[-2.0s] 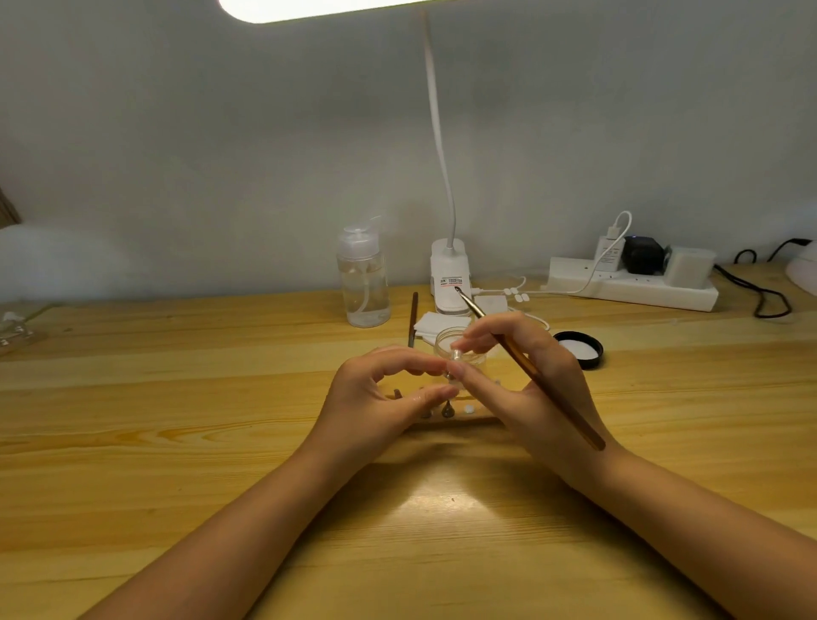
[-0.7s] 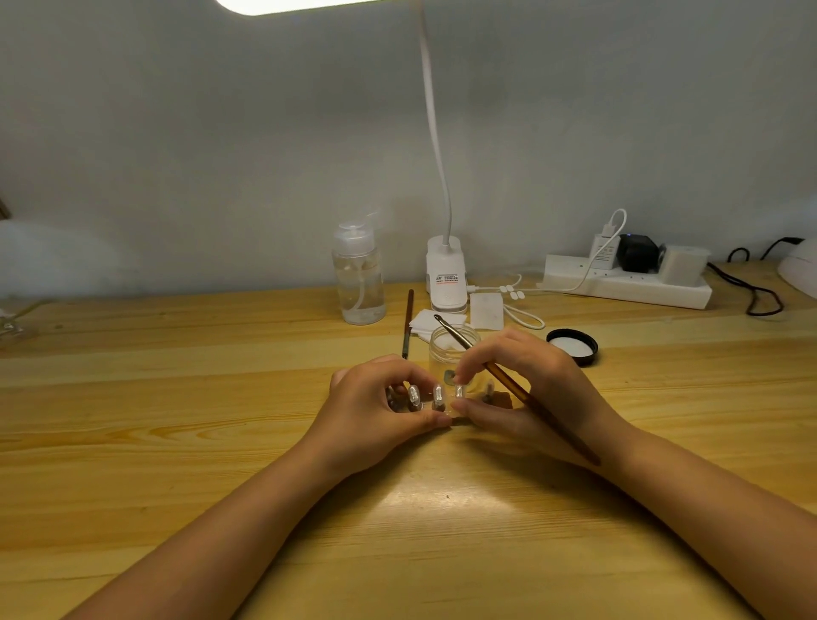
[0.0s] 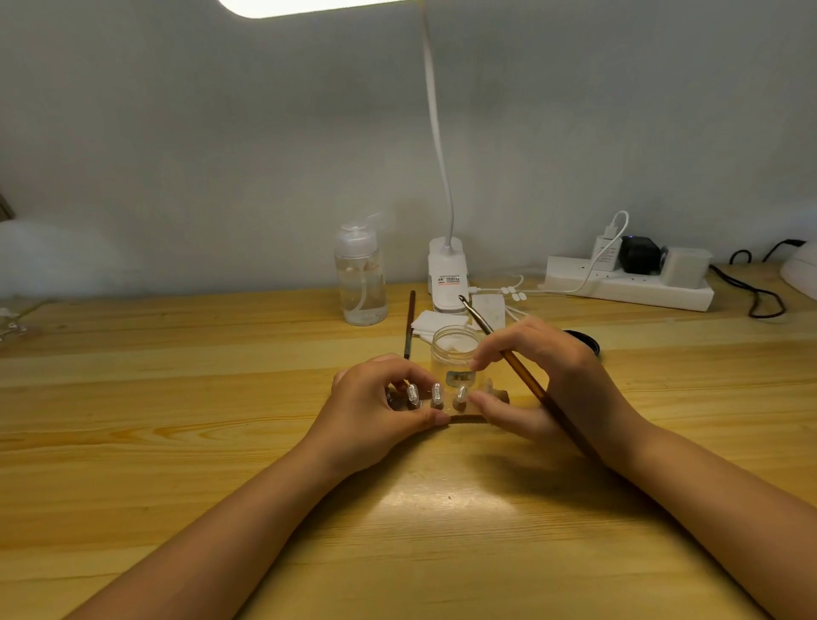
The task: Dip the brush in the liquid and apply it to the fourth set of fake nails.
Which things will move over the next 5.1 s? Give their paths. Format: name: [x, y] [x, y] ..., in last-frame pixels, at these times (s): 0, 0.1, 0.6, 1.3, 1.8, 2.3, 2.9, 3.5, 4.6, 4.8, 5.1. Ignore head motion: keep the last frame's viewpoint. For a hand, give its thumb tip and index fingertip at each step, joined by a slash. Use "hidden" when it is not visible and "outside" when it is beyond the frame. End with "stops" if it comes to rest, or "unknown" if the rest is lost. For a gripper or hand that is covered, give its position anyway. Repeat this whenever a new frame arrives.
brown-handled nail brush: [529, 380] [536, 380] [527, 386] [523, 391] [526, 376] [509, 388] [578, 350] [504, 294] [570, 274] [557, 287] [591, 280]
fake nail on small metal stand: [486, 390] [482, 390] [481, 388] [477, 384] [466, 365] [449, 374] [420, 354] stops
left hand: [452, 419]/[446, 390] [450, 415]/[442, 387] [447, 410]/[443, 383] [448, 412]/[441, 379] [476, 421]/[456, 374] [455, 389]/[454, 372] [428, 366]/[430, 349] stops
right hand: [467, 389]/[468, 354] [481, 382]/[474, 350] [473, 389]/[473, 358] [472, 384]/[467, 362] [459, 365]/[469, 331] [442, 374]/[449, 341] [544, 306]/[499, 307] [444, 290]/[471, 309] [526, 251]/[541, 283] [514, 261]/[527, 292] [551, 242]/[541, 270]

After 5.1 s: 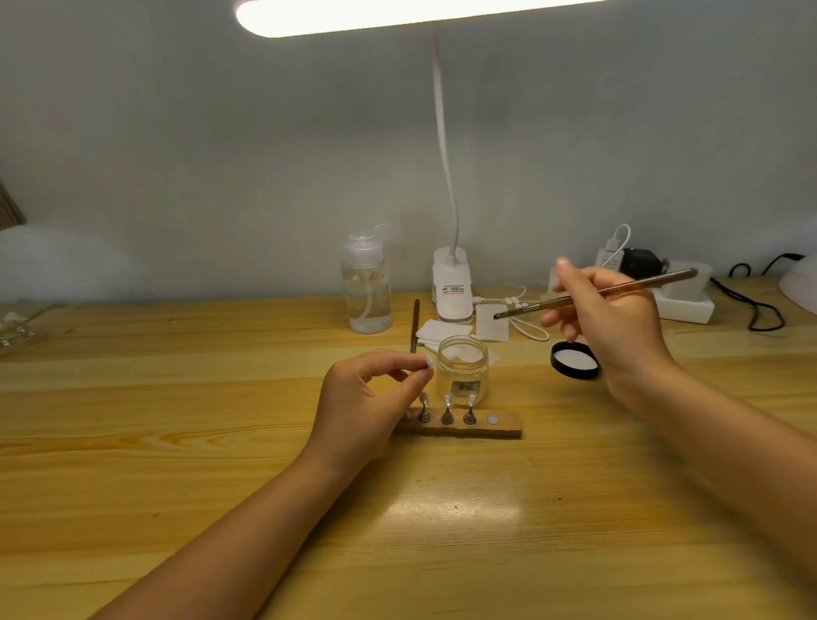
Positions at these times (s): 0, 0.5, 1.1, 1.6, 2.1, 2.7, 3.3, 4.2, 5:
brown-handled nail brush: [595, 294] [556, 397] [559, 403] [561, 400] [559, 397] [559, 393] [549, 393] [544, 401] [554, 405]
right hand: [557, 256]/[546, 283] [513, 338]/[475, 361] [523, 344]/[479, 375] [519, 336]/[481, 375] [523, 341]/[484, 376] [525, 340]/[484, 371] [516, 338]/[473, 365] [512, 347]/[466, 368] [523, 344]/[476, 386]

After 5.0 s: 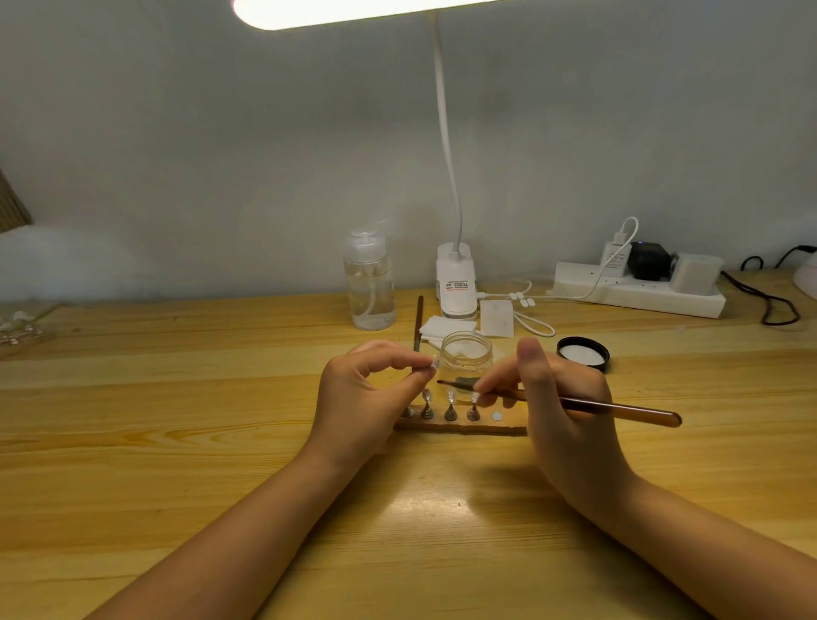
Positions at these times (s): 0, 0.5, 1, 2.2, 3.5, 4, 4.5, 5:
brown-handled nail brush: [559, 401] [563, 398] [564, 393] [556, 393] [537, 375] [526, 383] [567, 367] [563, 378]
fake nail on small metal stand: [435, 363] [434, 364] [434, 364] [435, 364] [447, 365] [458, 372] [504, 373] [497, 408]
left hand: [435, 370]/[440, 353] [433, 373]/[439, 358] [435, 373]/[439, 358] [431, 371]/[438, 357] [447, 380]/[452, 350] [464, 388]/[468, 355] [445, 430]/[436, 387] [443, 420]/[439, 396]
right hand: [527, 339]/[479, 383] [524, 335]/[479, 377] [529, 335]/[483, 376] [519, 335]/[476, 374] [463, 375]/[472, 334] [449, 385]/[461, 350] [492, 384]/[499, 352] [488, 379]/[495, 362]

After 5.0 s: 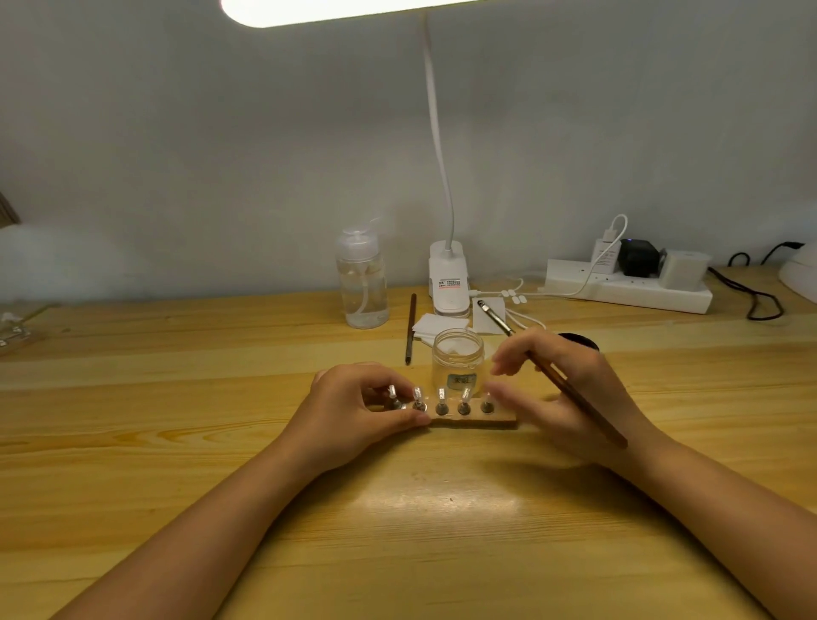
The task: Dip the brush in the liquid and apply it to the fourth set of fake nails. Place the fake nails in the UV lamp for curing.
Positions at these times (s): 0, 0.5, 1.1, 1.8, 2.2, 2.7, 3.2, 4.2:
brown-handled nail brush: [551, 373] [535, 412] [532, 421] [534, 398] [514, 386] stops
wooden holder strip with fake nails: [448, 413] [447, 407] [448, 406] [448, 377] [477, 341] [765, 280] outside outside
fake nail on small metal stand: [465, 403] hidden hidden [461, 364] [492, 323] [802, 261] outside hidden
fake nail on small metal stand: [488, 403] hidden hidden [482, 359] [509, 315] [811, 259] outside hidden
left hand: [435, 416]/[431, 392] [432, 412]/[427, 389] [434, 410]/[426, 389] [425, 399]/[422, 373] [446, 371]/[439, 343] [724, 302]/[703, 279] outside outside
right hand: [478, 375]/[486, 358] [506, 351]/[446, 382] [488, 363]/[442, 403] [515, 366]/[487, 349] [569, 294]/[541, 277] outside/[815, 255] outside outside

